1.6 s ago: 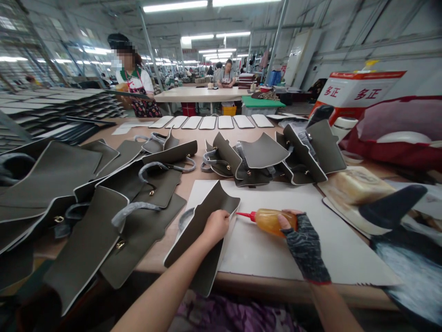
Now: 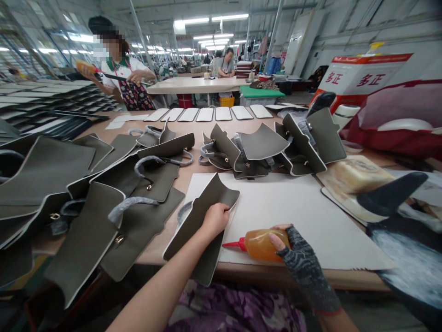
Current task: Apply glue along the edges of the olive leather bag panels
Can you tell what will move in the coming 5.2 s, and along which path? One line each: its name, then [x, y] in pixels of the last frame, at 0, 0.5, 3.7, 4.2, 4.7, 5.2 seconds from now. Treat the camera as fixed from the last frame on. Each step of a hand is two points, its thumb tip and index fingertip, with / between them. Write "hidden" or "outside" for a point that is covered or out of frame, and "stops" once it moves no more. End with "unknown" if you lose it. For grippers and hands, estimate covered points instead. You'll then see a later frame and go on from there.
glue bottle with red nozzle: [264, 244] [263, 255] hidden [279, 217] [281, 223] [265, 208]
olive leather bag panel: [202, 221] [202, 220] [260, 149] stops
olive leather bag panel: [86, 238] [86, 238] [38, 188] [192, 223] stops
left hand: [228, 212]/[232, 212] [229, 211]/[232, 211] [6, 223]/[14, 209] [212, 232]/[215, 231] [215, 222]/[217, 215] [216, 207]/[219, 211]

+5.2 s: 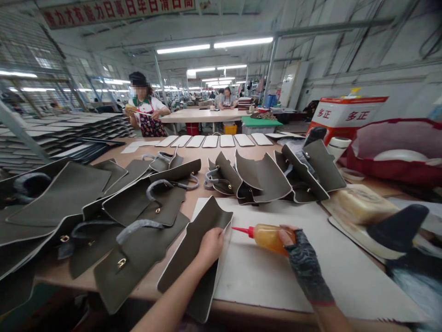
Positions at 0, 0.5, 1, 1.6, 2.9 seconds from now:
glue bottle with red nozzle: [271, 237] [261, 227] [261, 231] [261, 250] [297, 245]
right hand: [283, 232]/[283, 229] [268, 226]/[272, 220] [267, 226]/[271, 221] [268, 241]/[271, 239] [300, 250]/[286, 241]

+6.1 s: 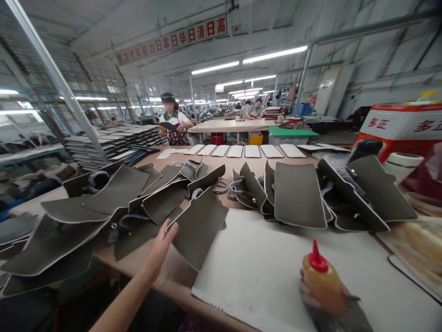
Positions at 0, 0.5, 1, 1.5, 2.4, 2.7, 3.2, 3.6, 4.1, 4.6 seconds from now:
glue bottle with red nozzle: [323, 281] [322, 278] [319, 278] [304, 265] [282, 245] [282, 250] [280, 268] [279, 288] [287, 298] [321, 275]
olive leather bag panel: [198, 226] [217, 246] [211, 240] [212, 251] stops
left hand: [178, 225]/[173, 219] [188, 251]/[180, 228] [232, 252]/[227, 249] [234, 252]/[238, 253] [234, 251]/[240, 250] [235, 251]/[240, 251] [235, 252]/[240, 250] [236, 251]/[241, 251] [239, 252]/[242, 252] [240, 250]/[247, 241]
right hand: [331, 277]/[305, 266] [331, 276]/[314, 265] [328, 272]/[312, 270] [322, 261]/[320, 254] [289, 241]/[293, 236] [290, 244]/[294, 241] [289, 260]/[292, 259] [288, 278]/[291, 276] [298, 283]/[296, 284] [331, 277]/[310, 262]

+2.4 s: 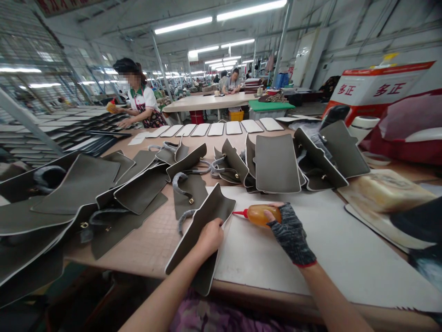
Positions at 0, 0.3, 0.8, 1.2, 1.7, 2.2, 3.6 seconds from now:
glue bottle with red nozzle: [262, 215] [262, 219] [261, 236] [260, 253] [267, 260] [295, 234] [291, 232]
olive leather bag panel: [200, 233] [200, 234] [200, 234] [201, 233] [201, 234] [200, 233] [314, 174]
left hand: [219, 228]/[224, 226] [219, 228]/[225, 227] [220, 229]/[225, 226] [221, 229]/[225, 227] [223, 229]/[226, 227] [225, 226]/[230, 217] [212, 213]/[207, 196]
right hand: [268, 211]/[271, 206] [269, 213]/[272, 210] [269, 228]/[271, 226] [268, 244]/[270, 240] [276, 246]/[274, 247] [303, 234]/[286, 224] [290, 224]/[277, 232]

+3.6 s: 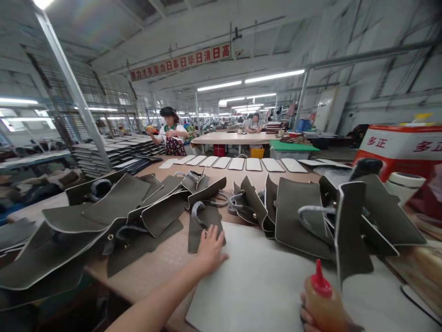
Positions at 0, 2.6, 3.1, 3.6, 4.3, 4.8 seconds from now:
glue bottle with red nozzle: [325, 302] hidden hidden [326, 306] [312, 310] [299, 282]
olive leather bag panel: [205, 227] hidden hidden [202, 257] [201, 263] [211, 277]

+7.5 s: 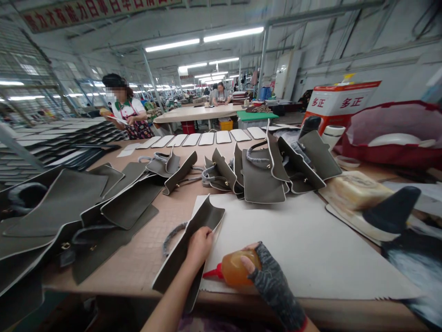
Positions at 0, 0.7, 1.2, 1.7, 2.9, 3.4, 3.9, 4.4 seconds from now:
glue bottle with red nozzle: [238, 267] [244, 253] [247, 264] [276, 229] hidden hidden [273, 230] [273, 232]
olive leather bag panel: [189, 247] [190, 246] [191, 248] [191, 246] hidden [212, 153] stops
olive leather bag panel: [180, 172] [180, 172] [180, 172] [180, 172] [180, 172] [177, 177] [142, 191] [171, 243]
left hand: [213, 234]/[215, 237] [213, 234]/[214, 237] [213, 235]/[214, 236] [213, 234]/[220, 222] unknown
right hand: [247, 256]/[249, 253] [251, 243]/[253, 240] [253, 247]/[252, 246] [284, 226]/[272, 224] unknown

